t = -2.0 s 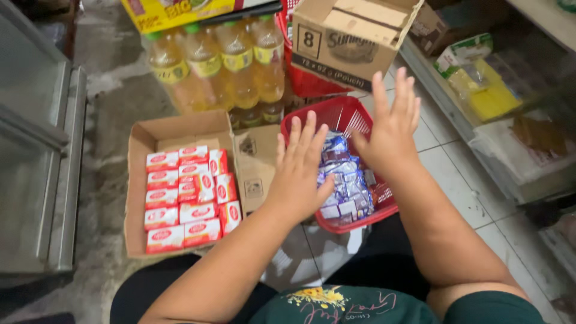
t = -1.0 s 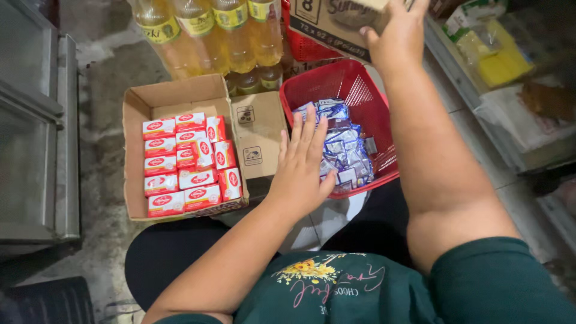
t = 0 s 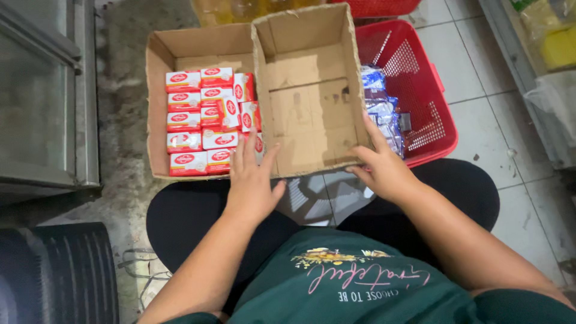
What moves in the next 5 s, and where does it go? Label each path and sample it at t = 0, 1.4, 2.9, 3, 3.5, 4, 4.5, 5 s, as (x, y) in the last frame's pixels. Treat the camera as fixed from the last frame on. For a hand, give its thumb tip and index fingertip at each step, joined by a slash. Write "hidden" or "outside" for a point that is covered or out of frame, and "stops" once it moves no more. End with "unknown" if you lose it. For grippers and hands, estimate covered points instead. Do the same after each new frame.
Sunlight cardboard box: (311, 92) (324, 76) (328, 45) (327, 47) (319, 57) (322, 48) (308, 70) (293, 76)
red plastic basket: (396, 95) (391, 113) (391, 101) stops
bunch of blue and purple sachets: hidden (377, 115) (377, 115) (377, 115) (377, 115) (381, 116) (363, 129) (377, 114)
left hand: (283, 185)/(276, 145) (275, 167)/(288, 157) (311, 168)/(317, 142) (311, 169)/(318, 144) (308, 174)/(317, 146) (312, 168)/(319, 142) (304, 181)/(308, 159) (316, 163)/(308, 149)
right hand: (350, 171)/(349, 155) (377, 178)/(384, 174) (387, 134)/(392, 112) (386, 135)/(391, 119) (375, 141)/(392, 110) (378, 146)/(383, 131) (372, 144)/(378, 131) (388, 117)/(393, 110)

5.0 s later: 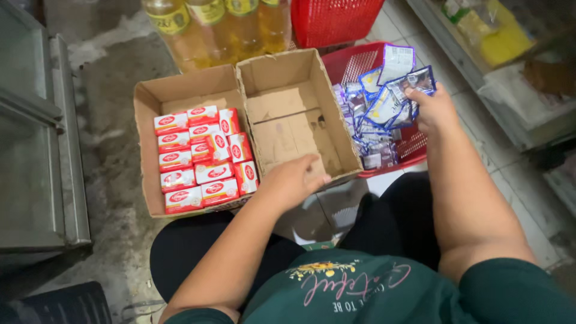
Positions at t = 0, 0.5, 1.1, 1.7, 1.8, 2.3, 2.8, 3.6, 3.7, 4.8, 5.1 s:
Sunlight cardboard box: (297, 119) (310, 130) stops
bunch of blue and purple sachets: (393, 92) (331, 114) (336, 182) (321, 182) stops
white and purple sachet: (397, 63) (341, 76) (341, 161) (283, 131) (283, 131) (286, 117) (304, 118) (299, 62) (289, 60) (279, 50) (285, 50)
left hand: (326, 181)/(314, 158) (286, 154)/(293, 129) (321, 218)/(316, 178) (311, 189)/(305, 145) (310, 189)/(303, 156) (316, 197)/(301, 184) (319, 194)/(303, 182) (318, 187)/(307, 175) (318, 187)/(307, 174) (317, 187)/(307, 166) (317, 187)/(307, 169)
right hand: (406, 94)/(413, 82) (350, 117)/(344, 100) (358, 198)/(352, 163) (351, 145)/(350, 129) (340, 133)/(333, 113) (308, 146)/(302, 137) (320, 129)/(312, 118) (326, 55)/(334, 41) (312, 53)/(318, 41) (295, 67)/(286, 57) (330, 154)/(309, 131)

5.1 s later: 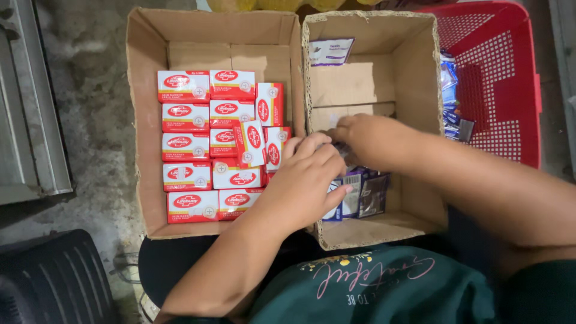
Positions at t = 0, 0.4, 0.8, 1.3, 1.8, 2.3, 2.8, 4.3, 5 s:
blue and white Dove sachet: (362, 158) (353, 163) (347, 152) (324, 58) (328, 52) (328, 52) (328, 52) hidden hidden
blue and white Dove sachet: hidden hidden (366, 157) (366, 157) (366, 157) (358, 151) (351, 120) (324, 57) (324, 57)
left hand: (347, 192)/(339, 172) (347, 173)/(342, 135) (341, 157)/(328, 144) (342, 172)/(335, 136) (342, 171)/(336, 135) (341, 170)/(331, 128) (332, 150)/(321, 122) (328, 157)/(322, 117) (328, 154)/(326, 142)
right hand: (349, 160)/(331, 136) (368, 157)/(355, 143) (368, 141)/(368, 133) (339, 59)/(340, 55) (344, 84)/(351, 74) (373, 150)/(363, 122) (370, 115)/(374, 101) (336, 123)/(336, 110) (356, 143)/(346, 132)

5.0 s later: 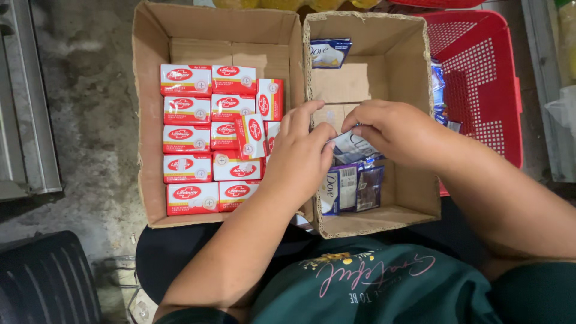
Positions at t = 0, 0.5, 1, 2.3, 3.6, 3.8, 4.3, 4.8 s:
blue and white Dove sachet: (329, 53) (329, 53) (329, 53) (366, 54) (370, 54) (363, 54) stops
light blue Clear sachet: (352, 146) (321, 117) (311, 109) (317, 105) (316, 107) (318, 108) (318, 106) (330, 100)
right hand: (357, 136)/(348, 125) (350, 144)/(351, 125) (334, 122)/(335, 109) (393, 64)/(387, 50) (387, 95)/(379, 83) (388, 84)/(382, 64) (391, 77)/(384, 57) (344, 118)/(348, 78)

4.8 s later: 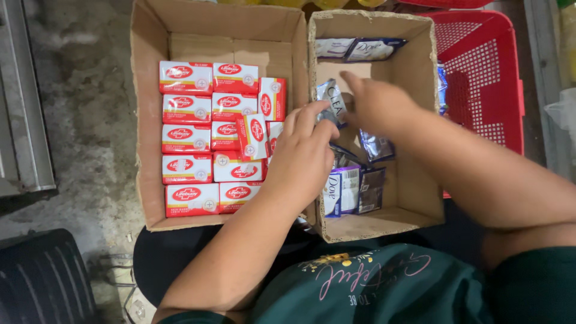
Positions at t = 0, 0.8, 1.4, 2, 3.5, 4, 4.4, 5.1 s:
light blue Clear sachet: (331, 102) (352, 77) (361, 53) (366, 55) (366, 55) hidden hidden hidden
dark-backed blue sachet: (376, 144) (376, 144) (376, 144) (375, 145) (365, 65) (360, 51) (373, 49) (373, 49)
blue and white Dove sachet: (332, 193) (332, 193) (332, 193) (332, 193) (332, 193) (332, 193) (332, 193) (357, 164)
left hand: (324, 149)/(331, 135) (324, 149)/(332, 135) (326, 151)/(331, 134) (327, 146)/(332, 133) (340, 147)/(336, 111) (340, 145)/(337, 113) (338, 144)/(340, 113) (355, 150)/(349, 143)
right hand: (343, 116)/(348, 75) (365, 68)/(365, 59) (379, 64)/(383, 45) (375, 140)/(362, 121) (380, 64)/(387, 51) (379, 61)/(377, 45) (345, 179)/(345, 153) (366, 148)/(369, 136)

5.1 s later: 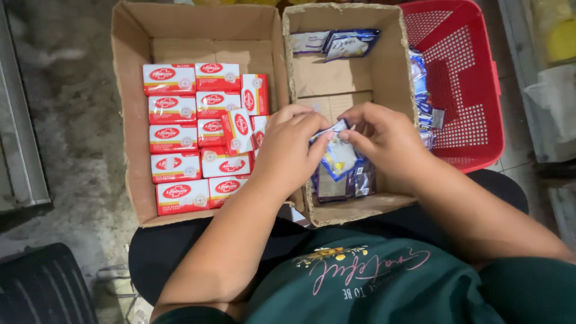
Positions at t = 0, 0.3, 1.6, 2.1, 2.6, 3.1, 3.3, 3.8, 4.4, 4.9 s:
blue and white Dove sachet: (336, 151) (338, 143) (349, 50) (349, 50) (349, 50) (349, 50) (349, 50) (349, 50) hidden hidden
white and purple sachet: (333, 184) (333, 184) (333, 184) (333, 184) (333, 184) (332, 165) (360, 110) (337, 139) (314, 70) (304, 48)
left hand: (332, 138)/(326, 132) (332, 140)/(327, 133) (326, 143)/(325, 124) (326, 142)/(327, 124) (323, 134)/(323, 118) (321, 129)/(318, 110) (300, 120)/(300, 111) (326, 143)/(328, 134) (314, 138)/(301, 91) (313, 137)/(301, 93)
right hand: (345, 138)/(347, 126) (344, 139)/(344, 133) (349, 87)/(348, 75) (344, 179)/(339, 159) (350, 167)/(347, 151) (344, 159)/(345, 151) (379, 151)/(387, 140) (359, 150)/(355, 127) (332, 60)/(331, 57) (317, 48)/(321, 41)

